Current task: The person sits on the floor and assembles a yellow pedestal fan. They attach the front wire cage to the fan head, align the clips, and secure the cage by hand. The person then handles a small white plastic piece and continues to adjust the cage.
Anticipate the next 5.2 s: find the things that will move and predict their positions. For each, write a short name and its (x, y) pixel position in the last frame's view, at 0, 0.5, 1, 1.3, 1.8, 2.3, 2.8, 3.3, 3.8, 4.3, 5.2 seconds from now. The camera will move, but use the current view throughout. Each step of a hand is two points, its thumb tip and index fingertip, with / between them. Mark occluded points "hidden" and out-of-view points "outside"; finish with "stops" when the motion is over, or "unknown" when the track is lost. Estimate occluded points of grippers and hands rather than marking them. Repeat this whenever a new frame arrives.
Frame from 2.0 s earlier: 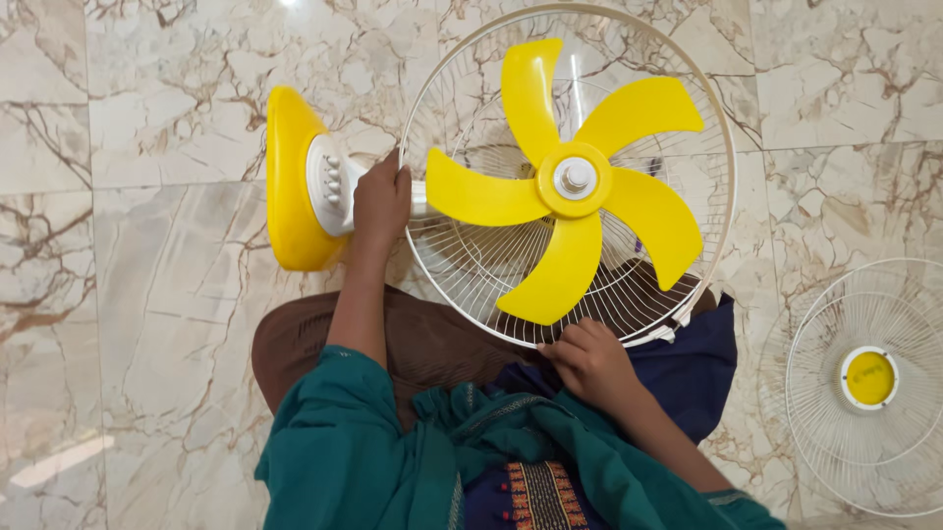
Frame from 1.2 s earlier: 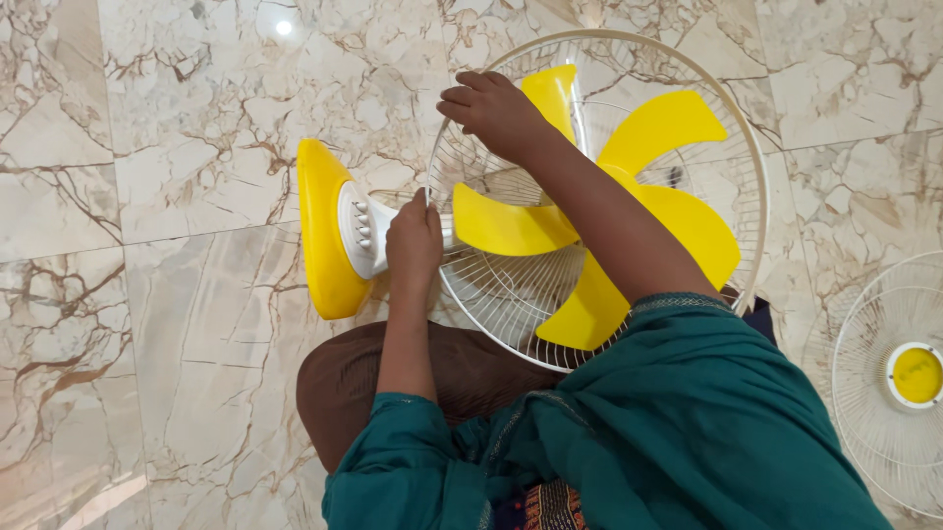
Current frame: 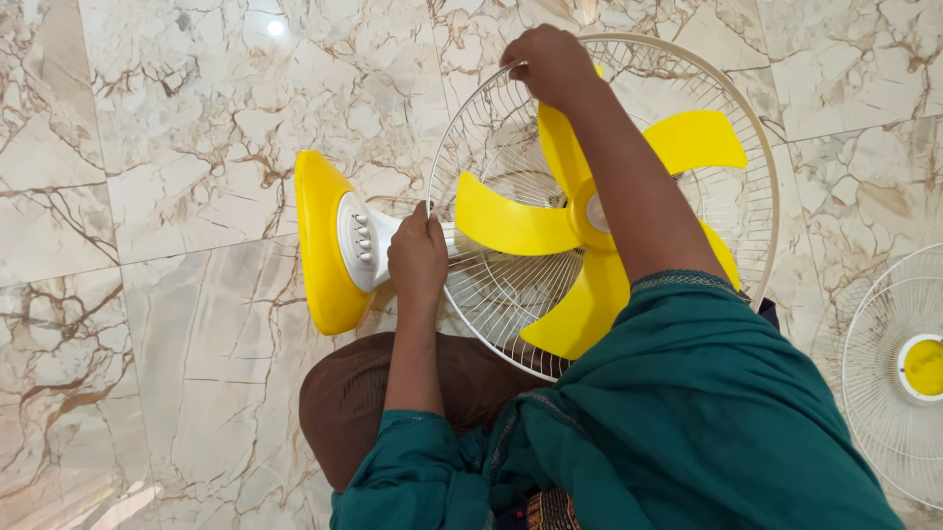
yellow and white fan with rear cage: (566, 221) (567, 232) (575, 237) (573, 236) (570, 241) (568, 241) (568, 242) (565, 242) (563, 245) (559, 246) (557, 235)
white plastic cage rim ring: (603, 209) (603, 224) (604, 234) (603, 235) (598, 238) (598, 238) (598, 239) (595, 240) (592, 243) (586, 243) (586, 232)
right hand: (512, 75)/(509, 65) (527, 72)/(531, 71) (603, 72)/(603, 63) (602, 69)/(604, 64) (654, 73)/(650, 78) (651, 73)/(648, 80) (699, 100)/(699, 106) (718, 120)/(710, 132) (720, 132)/(711, 136) (714, 133)/(703, 137) (734, 183)/(753, 174)

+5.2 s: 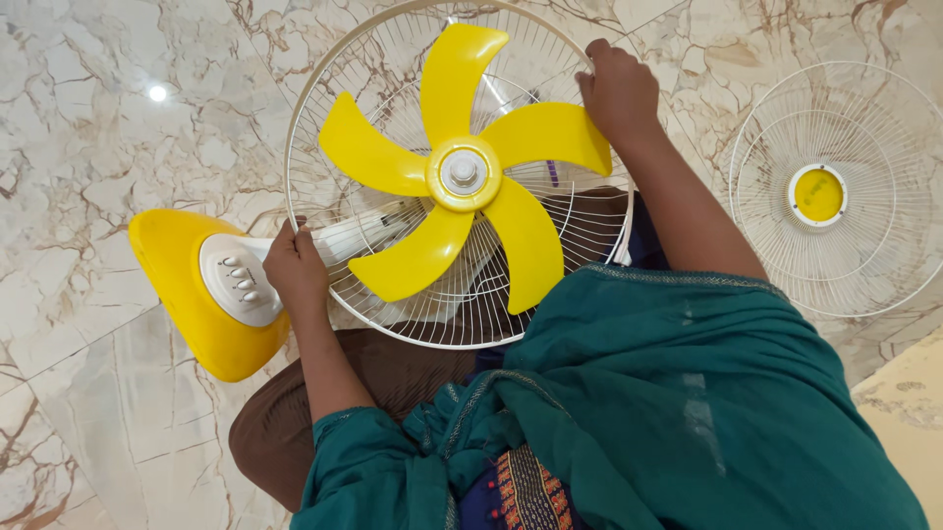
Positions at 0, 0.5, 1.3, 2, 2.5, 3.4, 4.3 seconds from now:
right hand: (582, 74)/(596, 58) (588, 53)/(590, 61) (593, 50)/(584, 65) (582, 41)/(580, 59) (579, 39)/(584, 50) (583, 55)/(579, 72) (584, 48)/(576, 67)

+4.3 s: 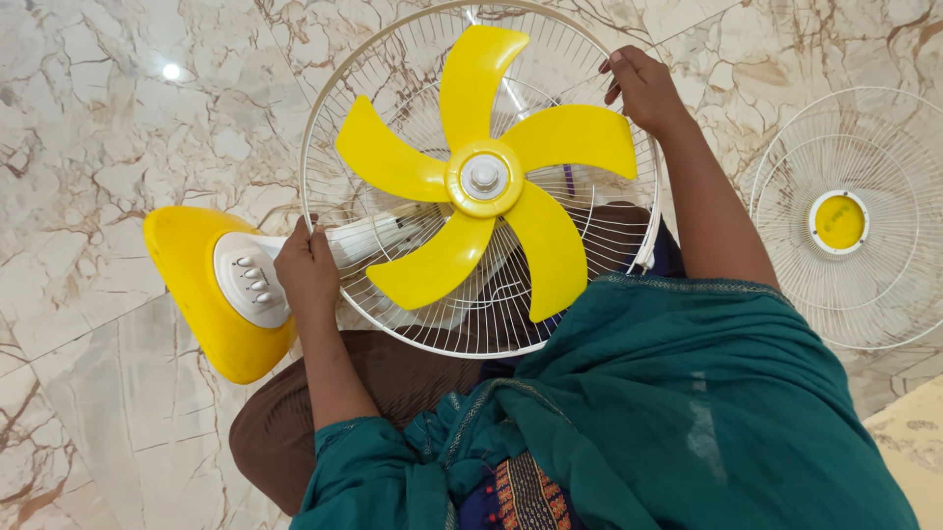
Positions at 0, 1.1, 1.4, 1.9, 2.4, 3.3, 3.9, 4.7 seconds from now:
right hand: (616, 57)/(606, 76) (611, 52)/(604, 69) (609, 50)/(602, 68) (596, 49)/(607, 42) (366, 82)/(343, 60) (341, 92)/(343, 90) (388, 37)/(391, 29) (425, 14)/(425, 10)

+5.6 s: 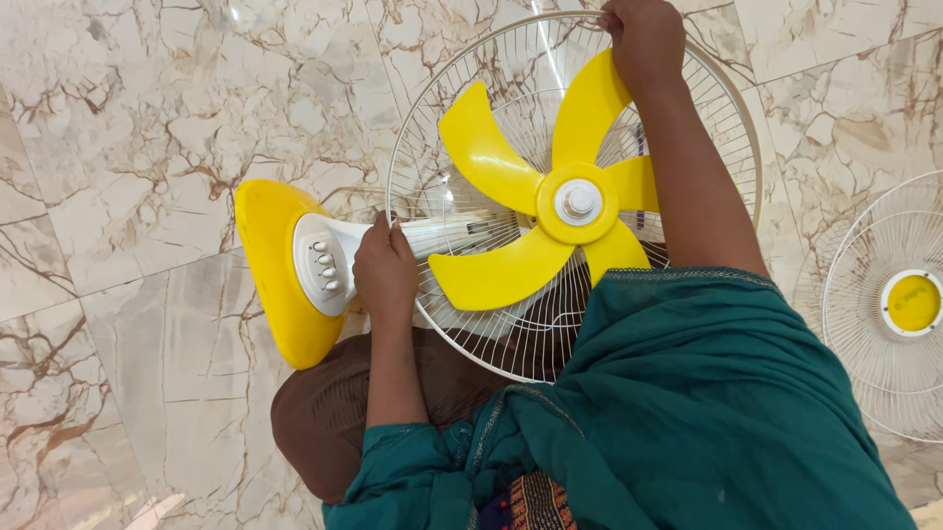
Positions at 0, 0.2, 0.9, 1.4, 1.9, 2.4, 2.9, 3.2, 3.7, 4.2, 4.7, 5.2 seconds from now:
yellow and white fan with rear cage: (544, 212) (544, 212) (543, 213) (542, 216) (542, 218) (540, 220) (535, 218) (534, 218) (533, 212) (512, 181) stops
white plastic cage rim ring: (575, 199) (575, 201) (574, 202) (573, 207) (573, 207) (569, 210) (565, 211) (564, 210) (564, 203) (544, 172) stops
right hand: (608, 15)/(610, 11) (606, 17)/(610, 15) (669, 33)/(660, 36) (678, 46)/(662, 42) (674, 49)/(663, 39) (713, 89)/(703, 71) (727, 112)/(716, 103) (730, 121)/(712, 112) (751, 151)/(725, 148) (719, 92)/(695, 94) (717, 117)/(703, 124) (726, 139)/(704, 140)

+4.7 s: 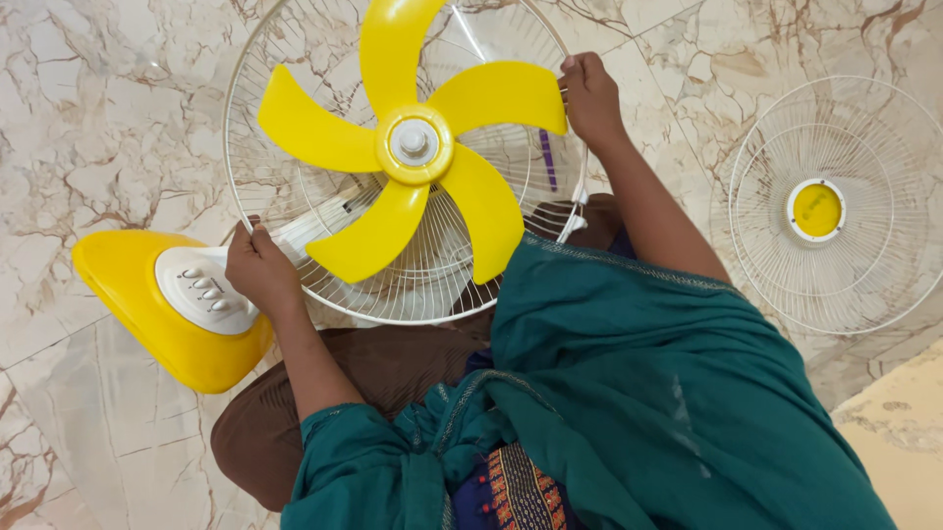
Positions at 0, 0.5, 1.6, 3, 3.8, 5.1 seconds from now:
yellow and white fan with rear cage: (383, 160) (386, 163) (393, 170) (372, 161) (374, 143) (395, 153)
white plastic cage rim ring: (405, 144) (406, 146) (413, 153) (397, 142) (398, 121) (410, 141)
right hand: (570, 62)/(564, 72) (582, 80)/(567, 86) (598, 144)/(576, 139) (495, 268)/(504, 264) (565, 194)/(574, 195) (535, 18)/outside

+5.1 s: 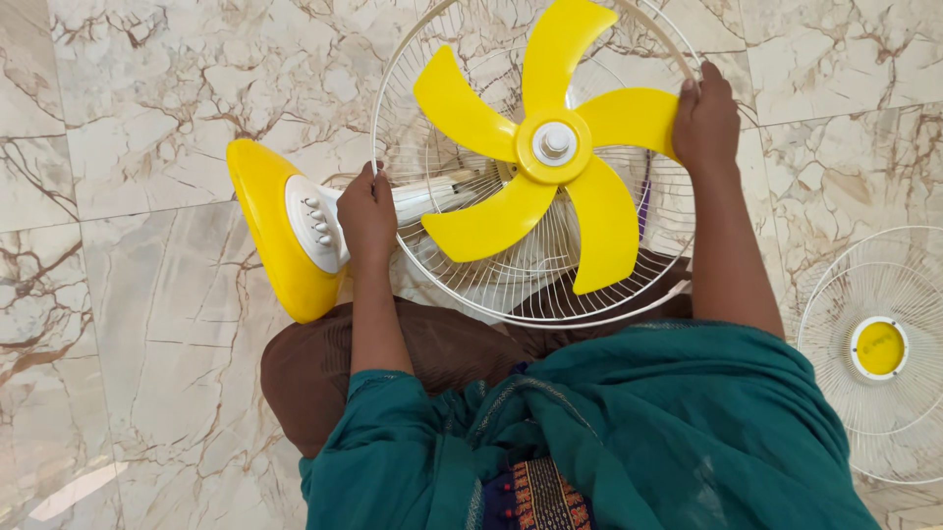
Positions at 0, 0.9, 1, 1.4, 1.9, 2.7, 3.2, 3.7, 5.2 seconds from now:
yellow and white fan with rear cage: (522, 159) (521, 167) (517, 165) (514, 168) (515, 170) (526, 165) (527, 165) (524, 172) (517, 184)
right hand: (690, 87)/(705, 67) (429, 33)/(411, 16) (421, 41)/(402, 34) (415, 47)/(415, 50) (416, 46)/(416, 50) unknown

